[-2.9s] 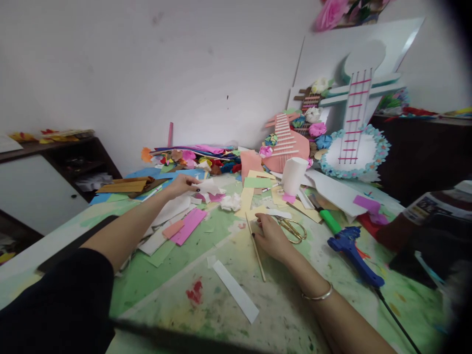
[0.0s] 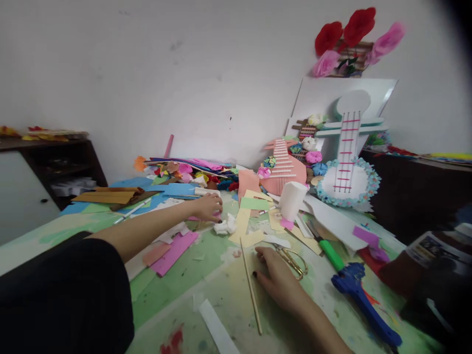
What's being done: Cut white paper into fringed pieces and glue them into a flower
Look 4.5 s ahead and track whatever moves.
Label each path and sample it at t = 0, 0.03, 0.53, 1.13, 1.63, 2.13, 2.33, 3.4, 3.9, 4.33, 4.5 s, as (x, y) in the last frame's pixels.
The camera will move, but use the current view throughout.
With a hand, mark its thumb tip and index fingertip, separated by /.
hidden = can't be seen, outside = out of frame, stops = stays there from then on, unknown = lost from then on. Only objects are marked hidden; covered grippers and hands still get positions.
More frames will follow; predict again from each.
white tissue flower: (226, 226) (226, 226) (226, 226) (226, 226) (226, 226) (235, 226) (224, 214) hidden hidden (207, 210) (207, 210)
short pink paper strip: (215, 214) (214, 214) (198, 211) (140, 221) stops
left hand: (218, 219)/(219, 214) (217, 223)/(219, 216) (200, 213)/(200, 210) (170, 202)/(166, 194) (225, 241)/(237, 212) (237, 232)/(238, 227) (228, 219)/(228, 216) (254, 208)/(251, 204) (267, 204)/(265, 192) (306, 204)/(296, 188) (308, 202)/(297, 186)
right hand: (259, 272)/(254, 253) (259, 272)/(254, 253) (260, 271)/(255, 254) (260, 274)/(255, 256) (265, 269)/(260, 262) (260, 276)/(253, 264) (261, 275)/(255, 264) (253, 289)/(253, 285) (250, 289)/(252, 283) (251, 289)/(251, 285) (252, 287)/(251, 281)

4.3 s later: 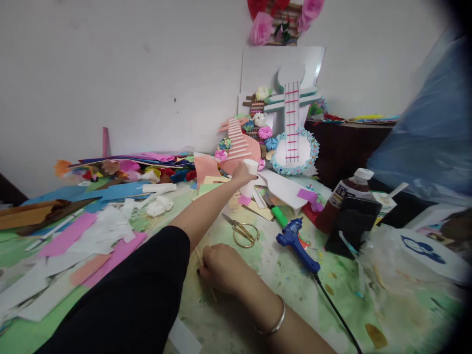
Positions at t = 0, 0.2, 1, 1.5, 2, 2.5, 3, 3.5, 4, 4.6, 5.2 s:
white tissue roll: (249, 177) (251, 176) (191, 256) (190, 254) (190, 254) (182, 252) (165, 275) (170, 269) (155, 254) (148, 265) (157, 262)
long white paper strip: (184, 338) (184, 338) (184, 338) (184, 338) (172, 328) (85, 270) (97, 265) stops
thin wooden stick: (205, 270) (205, 270) (222, 233) (230, 234) (226, 241) (216, 253) stops
creased white tissue sheet: hidden hidden hidden hidden hidden hidden (196, 260) (211, 254) (202, 243) stops
left hand: (258, 178)/(248, 165) (258, 176)/(248, 163) (183, 264)/(207, 243) (171, 289)/(172, 283) (155, 312)/(152, 304) (114, 250)/(111, 240) (167, 255)/(152, 232) (176, 261)/(159, 229) (151, 244)/(160, 225) (157, 243)/(156, 235) (163, 239)/(150, 235)
right hand: (202, 268)/(205, 264) (202, 266)/(205, 261) (234, 241)/(234, 238) (242, 233)/(240, 231) (235, 237)/(233, 236) (194, 267)/(201, 241) (194, 270)/(188, 261) (213, 241)/(222, 234) (222, 229)/(219, 232) (227, 219)/(227, 232) (223, 224)/(228, 225)

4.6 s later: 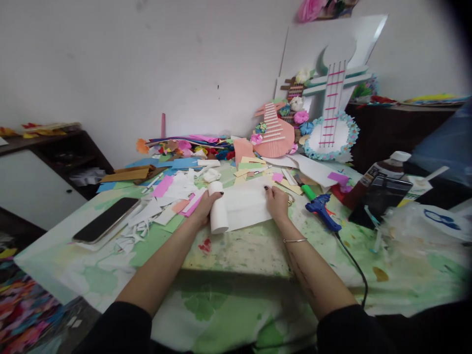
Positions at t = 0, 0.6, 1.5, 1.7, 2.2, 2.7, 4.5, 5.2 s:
white tissue roll: (218, 207) (219, 209) (214, 200) (213, 201) (211, 192) (216, 183) (222, 172) (239, 187)
creased white tissue sheet: (247, 206) (245, 206) (239, 212) (235, 211) (234, 204) (232, 207) (239, 213) (246, 226)
left hand: (224, 194)/(219, 192) (223, 195)/(212, 193) (230, 195)/(221, 184) (226, 199)/(221, 188) (221, 189)/(215, 173) (225, 187)/(224, 164) (230, 171)/(232, 161) (246, 176)/(249, 182)
right hand: (267, 187)/(267, 197) (264, 191)/(265, 194) (251, 207)/(255, 211) (247, 206)/(243, 208) (250, 201)/(247, 203) (245, 218)/(237, 211) (244, 217)/(230, 215) (253, 193)/(250, 190)

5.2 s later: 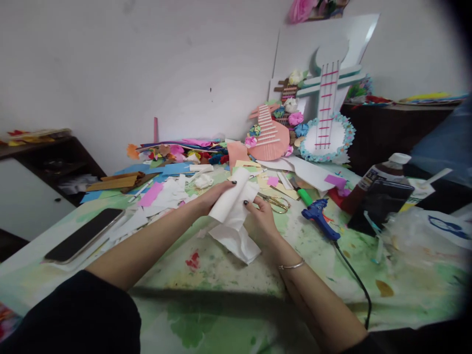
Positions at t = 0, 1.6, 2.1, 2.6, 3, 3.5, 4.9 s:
white tissue roll: (229, 195) (160, 177) (200, 189) (231, 198) (223, 203) (211, 199) (223, 156)
white tissue sheet: (244, 205) (271, 173) (242, 197) (242, 197) (242, 197) (242, 197) (246, 196)
white tissue sheet: hidden (181, 174) (217, 180) (249, 186) (246, 199) (268, 191) (280, 180)
left hand: (237, 183)/(241, 189) (169, 174)/(163, 170) unknown
right hand: (244, 201)/(242, 197) (301, 159)/(297, 166) (262, 176)/(262, 172) (256, 176)/(256, 177) (269, 177)/(272, 186) (293, 177)/(299, 191) (290, 187)/(295, 181)

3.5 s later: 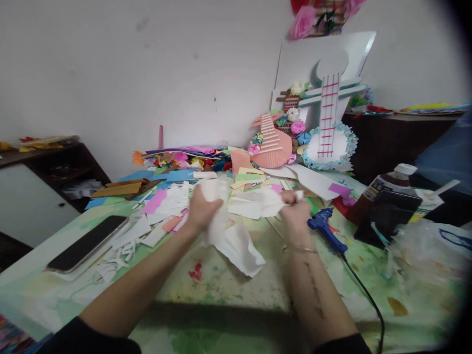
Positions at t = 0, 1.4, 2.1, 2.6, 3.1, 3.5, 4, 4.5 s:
white tissue roll: (215, 209) (225, 164) stops
creased white tissue sheet: (241, 250) (241, 250) (241, 250) (238, 247) (220, 198) (216, 195) stops
white tissue sheet: (245, 206) (248, 205) (231, 190) stops
white tissue sheet: (271, 202) (283, 189) (274, 196) (269, 197) (250, 202) (234, 211) (234, 227) (242, 216)
left hand: (214, 202)/(206, 189) (246, 196)/(244, 189) (231, 176)/(232, 168) (242, 219)/(243, 219) (224, 183)/(223, 178) (227, 208)/(225, 189) (228, 208)/(226, 194) (223, 214)/(229, 208)
right hand: (297, 188)/(302, 202) (293, 197)/(298, 191) (287, 196)/(288, 191) (285, 193)/(284, 189) (264, 201)/(269, 196) (249, 208)/(253, 200) (251, 218)/(247, 206) (265, 218)/(255, 208)

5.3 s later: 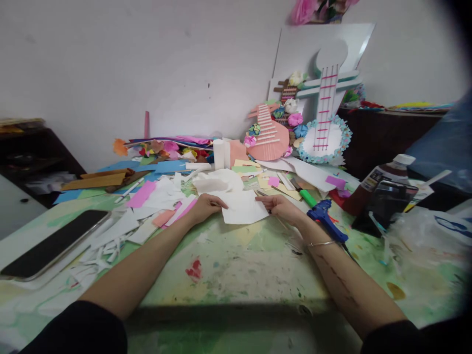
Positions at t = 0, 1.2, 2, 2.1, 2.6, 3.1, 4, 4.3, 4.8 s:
left hand: (223, 209)/(227, 208) (230, 227)/(237, 226) (219, 224)/(214, 224) (219, 222)/(213, 224) (217, 225)/(212, 226) (217, 224)/(213, 228) (216, 224)/(212, 226) stops
right hand: (270, 214)/(252, 201) (260, 216)/(253, 218) (257, 217)/(253, 217) (257, 217)/(253, 216) (260, 217)/(254, 211) (260, 215)/(259, 216) (262, 216)/(254, 214) (262, 216)/(254, 213) (262, 214)/(256, 209)

